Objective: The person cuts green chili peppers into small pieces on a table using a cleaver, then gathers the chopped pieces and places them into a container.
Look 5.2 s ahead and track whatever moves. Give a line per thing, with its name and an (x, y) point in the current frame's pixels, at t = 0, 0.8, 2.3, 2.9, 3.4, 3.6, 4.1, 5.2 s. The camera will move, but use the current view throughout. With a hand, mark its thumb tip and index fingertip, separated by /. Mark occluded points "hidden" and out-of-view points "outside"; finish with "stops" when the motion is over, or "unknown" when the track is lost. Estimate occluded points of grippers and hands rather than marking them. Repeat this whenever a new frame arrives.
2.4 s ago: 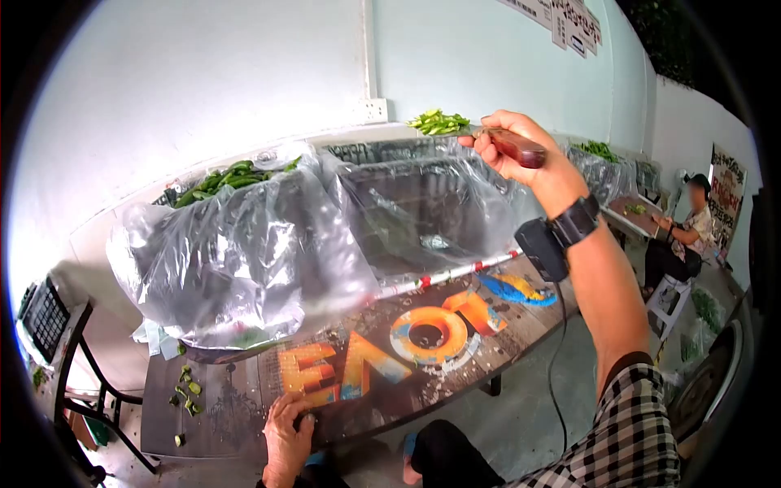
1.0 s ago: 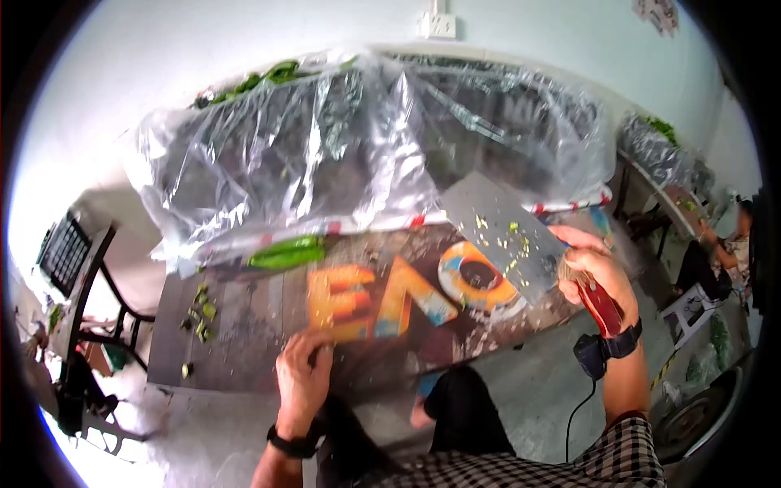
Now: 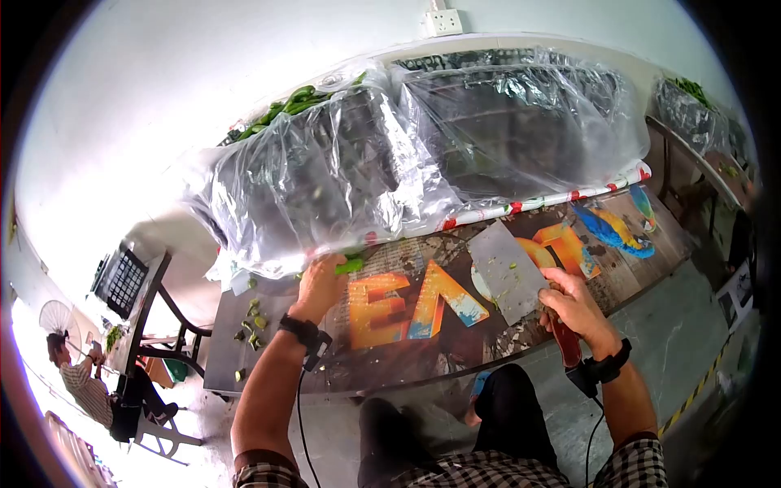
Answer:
cleaver with red-brown handle: (517, 282) (518, 282) (443, 338) (422, 320) (496, 285) (500, 285) (480, 307) (480, 340)
long green chili pepper: (336, 268) (362, 347) (373, 360) (372, 358) (411, 351) (406, 346) (250, 330) (375, 334)
left hand: (343, 276)/(342, 260) (383, 355)/(393, 333) (412, 351)/(409, 345) (409, 352)/(409, 342) (441, 348)/(448, 330) (433, 346)/(438, 328) (275, 319)/(277, 317) (394, 351)/(400, 338)
right hand: (541, 293)/(538, 273) (546, 294)/(538, 274) (476, 357)/(466, 325) (446, 341)/(443, 312) (520, 302)/(506, 280) (527, 302)/(510, 278) (512, 325)/(494, 296) (523, 365)/(501, 324)

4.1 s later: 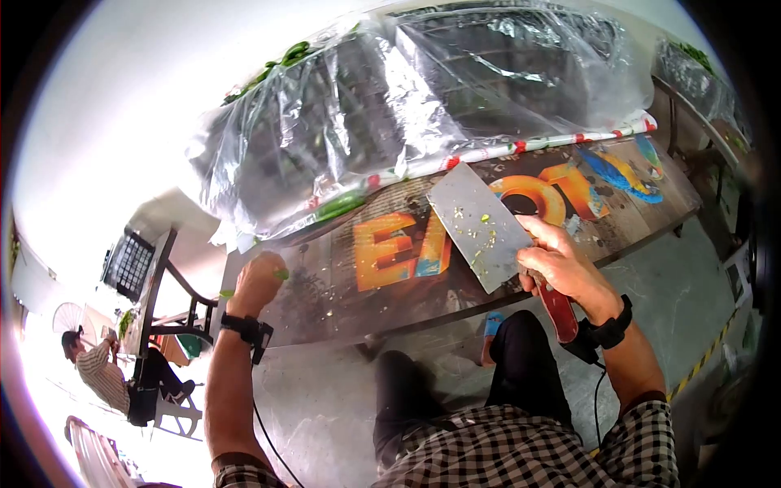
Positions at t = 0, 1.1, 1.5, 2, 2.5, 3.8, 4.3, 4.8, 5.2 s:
cleaver with red-brown handle: (488, 237) (490, 270) (499, 245) (458, 244) (443, 253) (408, 232) (371, 206) (360, 209) (350, 206)
long green chili pepper: (255, 283) (382, 270) (389, 257) (395, 273) (410, 266) (378, 254) stops
left hand: (280, 269)/(282, 268) (402, 289)/(407, 273) (385, 229)/(386, 217) (362, 263)/(362, 251) (400, 290)/(404, 269) (352, 289)/(365, 257) (358, 289)/(364, 261) stops
right hand: (523, 255)/(502, 227) (537, 296)/(512, 254) (544, 272)/(520, 233) (501, 259)/(475, 227) (484, 265)/(460, 243) (447, 236)/(426, 214) (408, 205)/(386, 188) (393, 203)/(373, 191) (380, 199)/(363, 187)

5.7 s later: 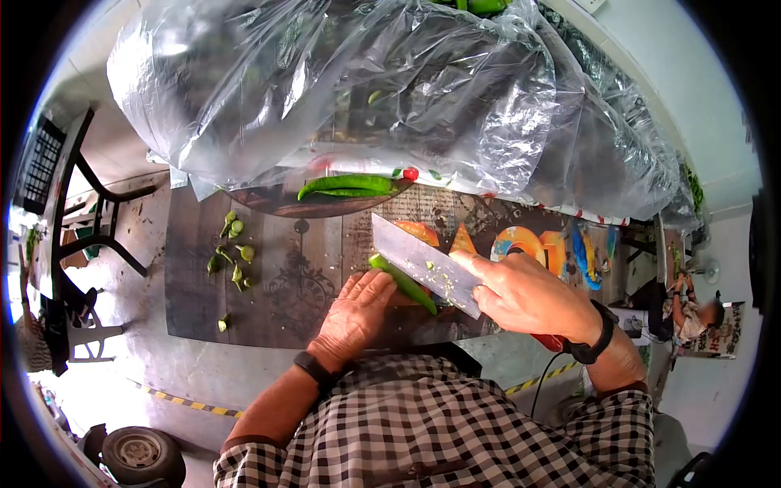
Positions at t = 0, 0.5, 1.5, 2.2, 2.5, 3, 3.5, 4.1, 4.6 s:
cleaver with red-brown handle: (437, 271) (436, 266) (431, 266) (436, 277) (437, 279) (444, 289) (455, 301) (469, 325) (488, 353)
right hand: (477, 297)/(465, 263) (479, 279)/(453, 254) (473, 281)/(455, 261) (476, 298)/(463, 274) (473, 302)/(459, 274) (487, 319)/(469, 286) (499, 333)/(481, 291) (503, 359)/(493, 325) (516, 382)/(511, 350)

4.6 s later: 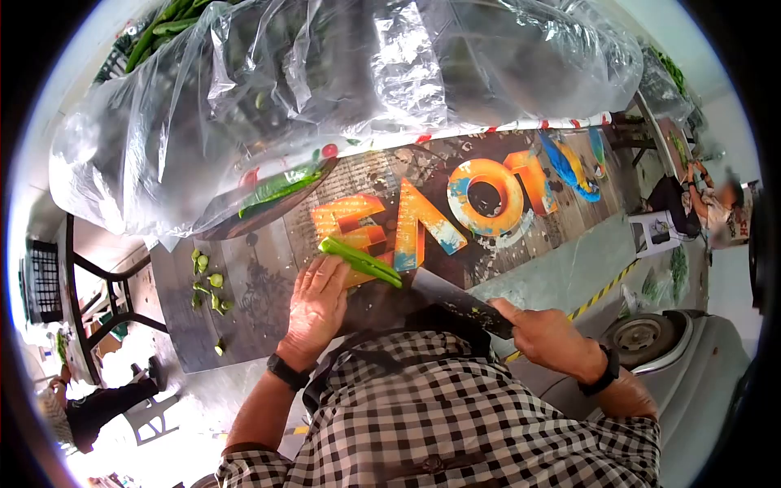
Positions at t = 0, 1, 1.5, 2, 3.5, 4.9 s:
cleaver with red-brown handle: (470, 307) (465, 255) (441, 252) (379, 259) (382, 267) (340, 252)
long green chili pepper: (361, 261) (367, 255) (353, 266) (335, 274) (336, 274) (326, 274)
left hand: (341, 291)/(346, 266) (366, 267)/(380, 249) (351, 277)/(360, 261) (342, 285)/(348, 268) (352, 284)/(357, 276) (354, 285)/(358, 277)
right hand: (515, 332)/(494, 298) (496, 284)/(484, 260) (474, 282)/(466, 254) (427, 290)/(404, 256) (435, 300)/(420, 273) (387, 287)/(378, 268)

